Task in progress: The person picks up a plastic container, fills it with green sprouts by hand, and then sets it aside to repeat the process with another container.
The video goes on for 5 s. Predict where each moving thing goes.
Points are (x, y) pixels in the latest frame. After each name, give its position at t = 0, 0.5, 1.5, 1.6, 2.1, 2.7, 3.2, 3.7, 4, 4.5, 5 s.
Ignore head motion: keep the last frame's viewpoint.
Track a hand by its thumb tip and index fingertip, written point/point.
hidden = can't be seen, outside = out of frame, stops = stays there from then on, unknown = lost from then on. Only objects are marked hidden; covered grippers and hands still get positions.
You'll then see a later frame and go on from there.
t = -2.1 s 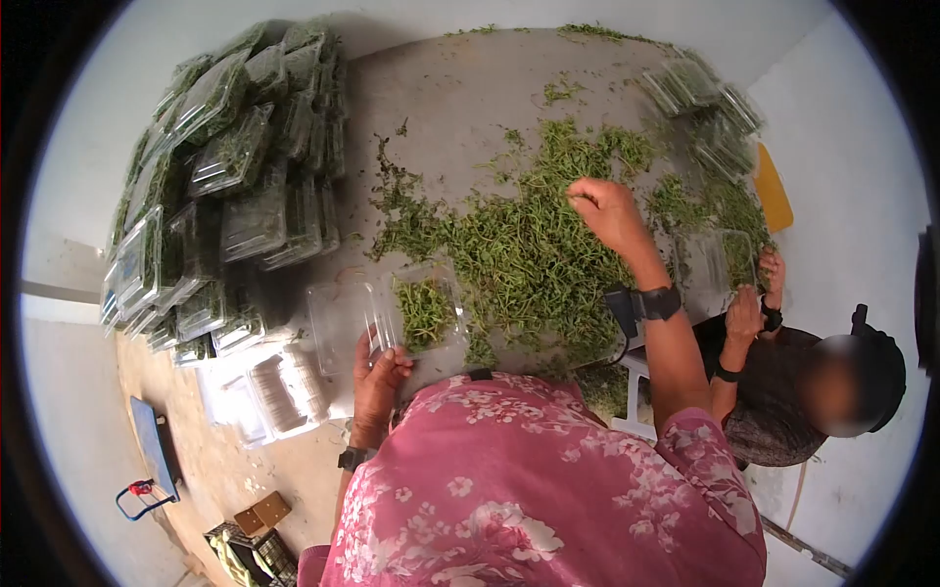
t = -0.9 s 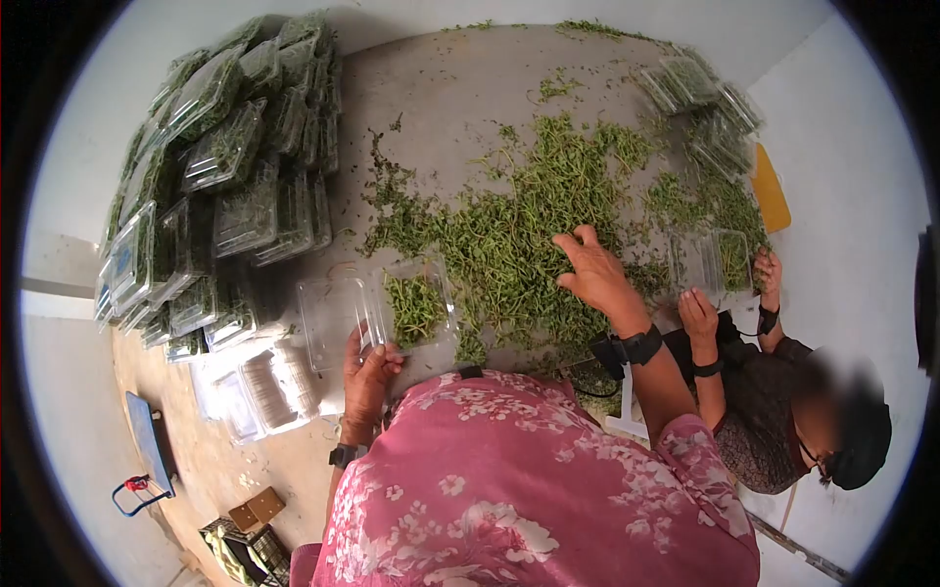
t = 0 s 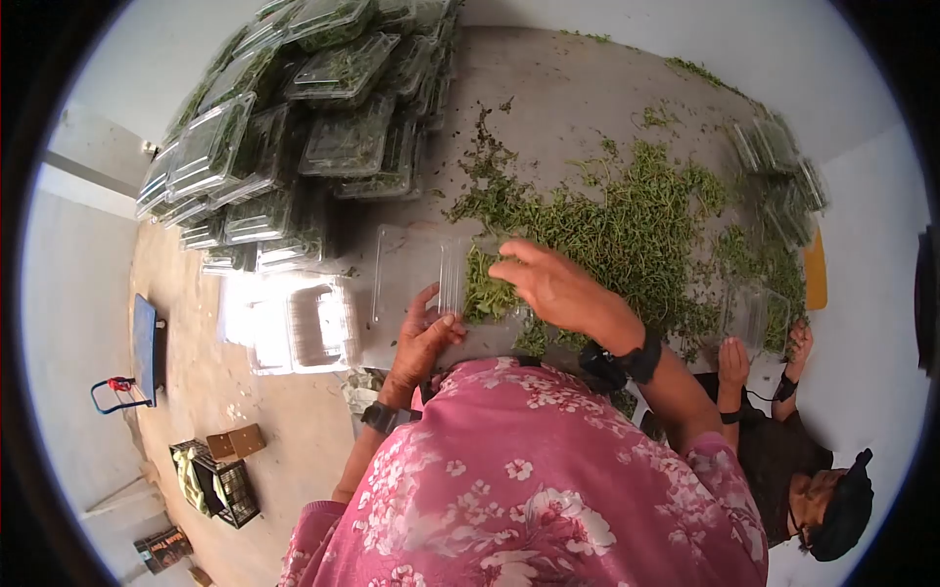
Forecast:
pinch of green sprouts: (495, 257) (487, 275) hidden hidden hidden hidden hidden hidden hidden hidden hidden
pinch of green sprouts: hidden hidden hidden hidden hidden hidden (571, 270) (567, 227) (512, 253) (486, 279) hidden
left hand: (451, 318)/(439, 287) (451, 316)/(439, 287) (442, 311)/(446, 299) (441, 312)/(445, 305) (434, 309)/(441, 304) (434, 309)/(440, 305) (436, 309)/(441, 303) (441, 313)/(443, 305) (442, 313)/(442, 304) (442, 313)/(444, 306) (435, 318)/(441, 312)
right hand: (521, 281)/(504, 267) (496, 314)/(496, 314) (492, 295)/(498, 283) (515, 286)/(518, 277) (581, 304)/(577, 294) (594, 299)/(597, 278) (574, 289)/(577, 280) (568, 240)/(573, 230) (520, 266)/(529, 247) (496, 296)/(495, 293) (585, 260)/(597, 263)

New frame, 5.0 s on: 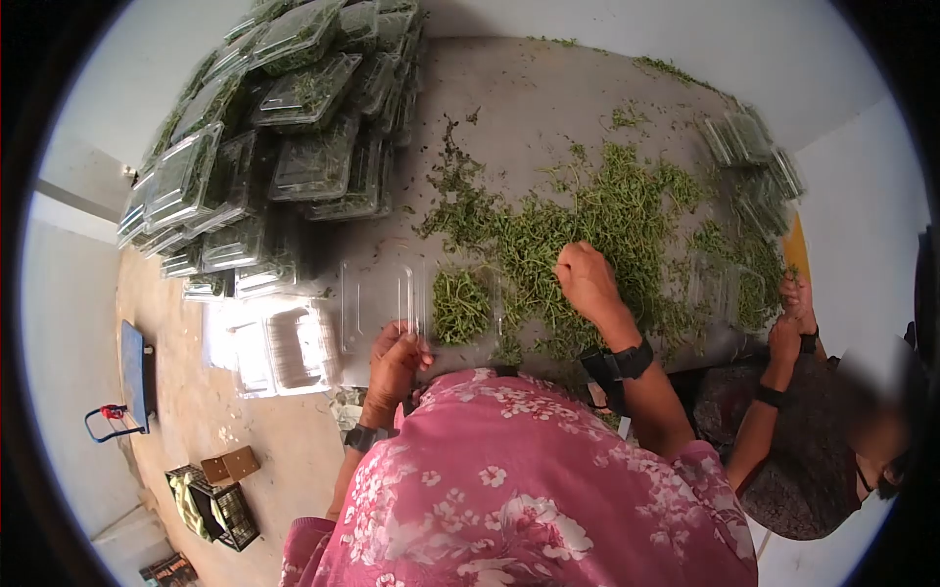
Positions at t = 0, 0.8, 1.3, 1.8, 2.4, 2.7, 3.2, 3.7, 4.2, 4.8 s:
pinch of green sprouts: (557, 263) (488, 268) (463, 307) hidden hidden hidden hidden hidden hidden hidden
right hand: (556, 267)/(568, 269) (499, 264)/(507, 262) (478, 323)/(478, 319) (486, 291)/(493, 286) (579, 239)/(586, 245) (558, 243)/(560, 230) (554, 236)/(561, 233) (512, 270)/(513, 260) (534, 289)/(533, 288) (511, 266)/(524, 257)

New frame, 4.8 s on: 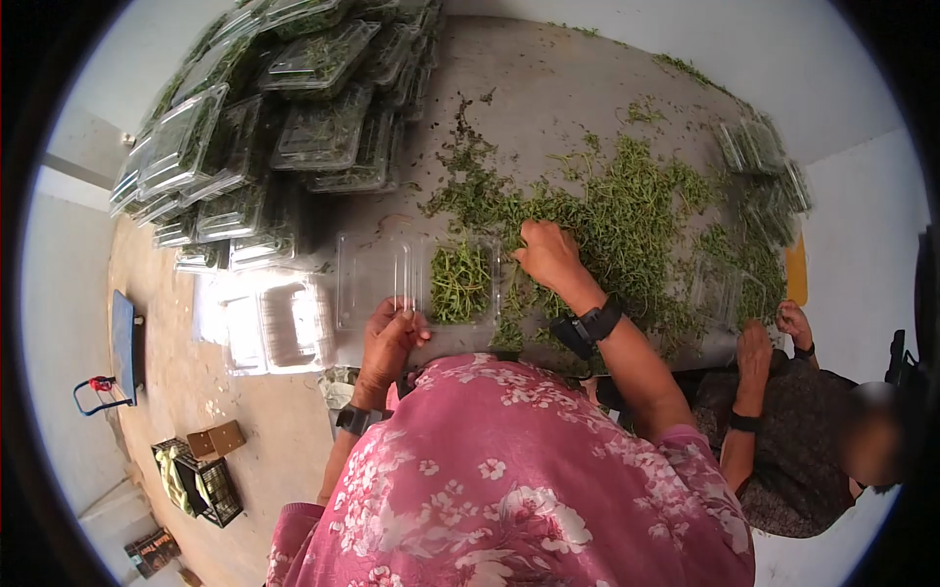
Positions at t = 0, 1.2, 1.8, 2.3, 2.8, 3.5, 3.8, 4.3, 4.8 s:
pinch of green sprouts: hidden hidden hidden hidden hidden (583, 279) (540, 274) hidden hidden
right hand: (517, 252)/(532, 244) (457, 286)/(450, 267) (462, 303)/(458, 301) (554, 300)/(560, 293) (520, 292)/(528, 290) (576, 285)/(583, 271) (549, 282)/(555, 272) (541, 269)/(541, 264) (494, 275)/(501, 255)

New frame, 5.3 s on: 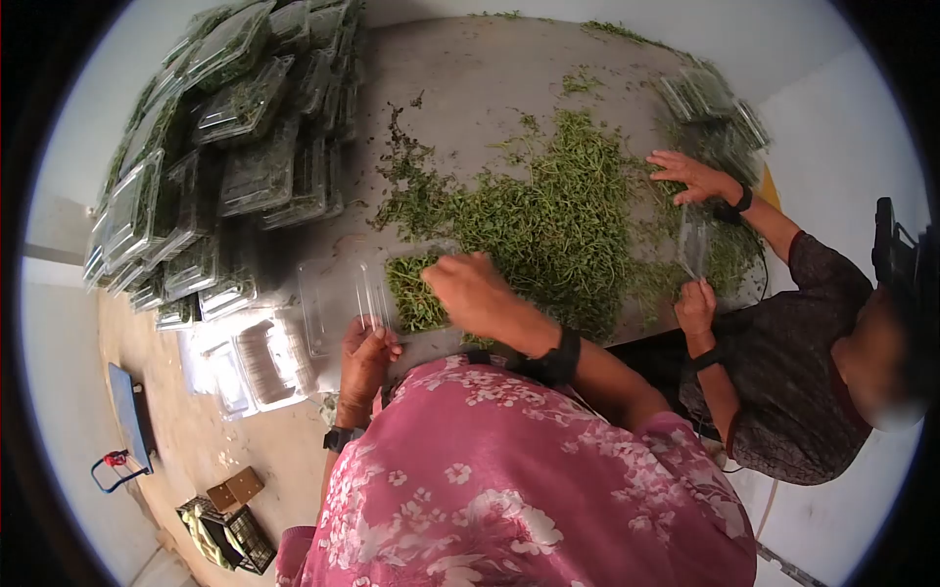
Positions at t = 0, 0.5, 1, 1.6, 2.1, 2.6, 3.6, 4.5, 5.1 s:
right hand: (444, 288)/(434, 275) (577, 271)/(590, 237) (587, 200)/(612, 167) (593, 179)/(592, 164) (562, 245)/(569, 215) (587, 235)/(585, 209) (545, 237)/(537, 222) (554, 248)/(551, 228) (524, 271)/(546, 235)

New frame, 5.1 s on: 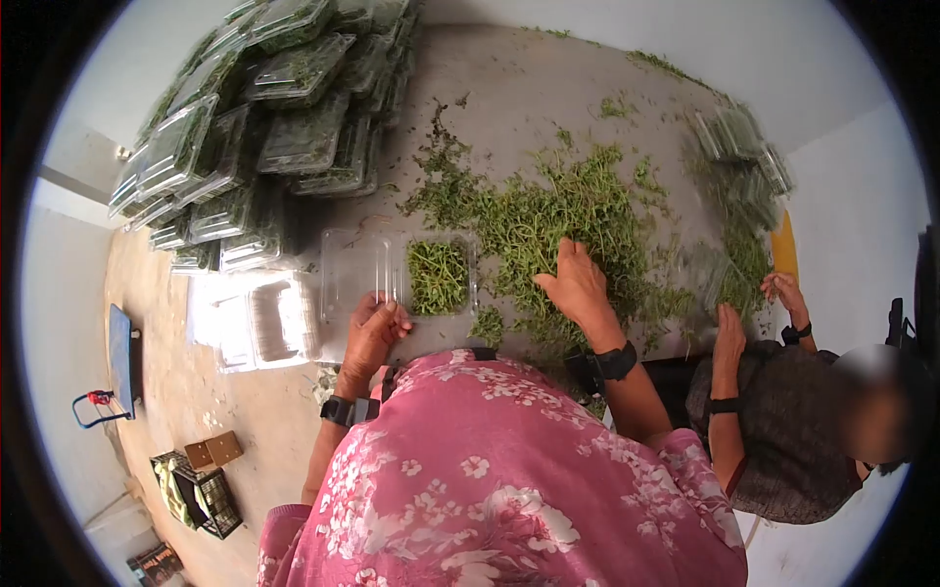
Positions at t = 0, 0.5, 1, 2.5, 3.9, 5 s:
handful of green sprouts: (552, 263) (588, 238) (489, 222) (419, 259) hidden hidden
right hand: (540, 276)/(566, 244) (572, 250)/(596, 225) (471, 243)/(481, 225) (421, 281)/(416, 261) (551, 229)/(555, 231) (439, 278)/(435, 259)

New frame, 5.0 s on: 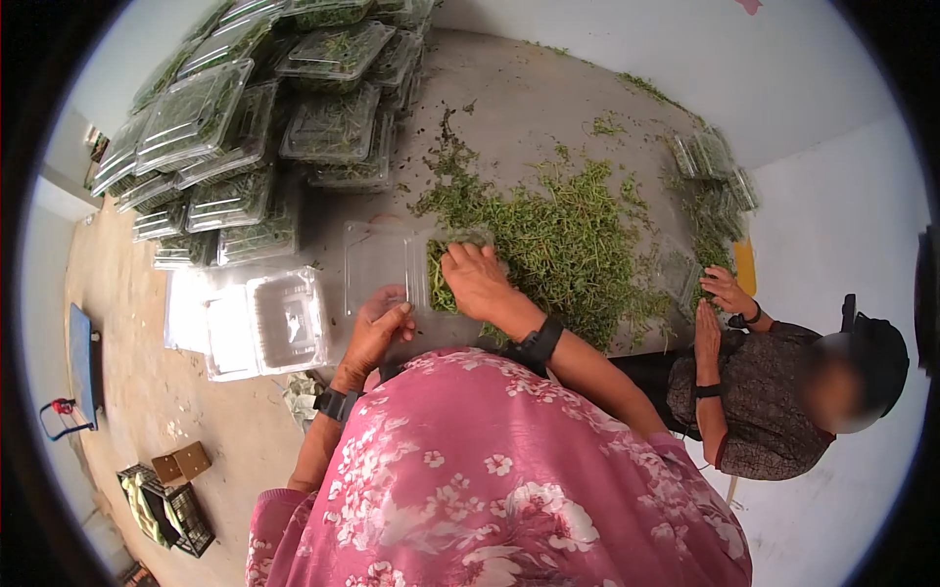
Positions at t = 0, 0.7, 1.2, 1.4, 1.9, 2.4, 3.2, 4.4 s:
pinch of green sprouts: hidden hidden hidden hidden (551, 234) (528, 226) (473, 250) (435, 280)
right hand: (456, 279)/(451, 261) (543, 263)/(554, 261) (567, 249)/(570, 247) (556, 243)/(557, 232) (551, 238)/(553, 232) (520, 231)/(531, 231) (490, 274)/(492, 259) (446, 291)/(441, 284)

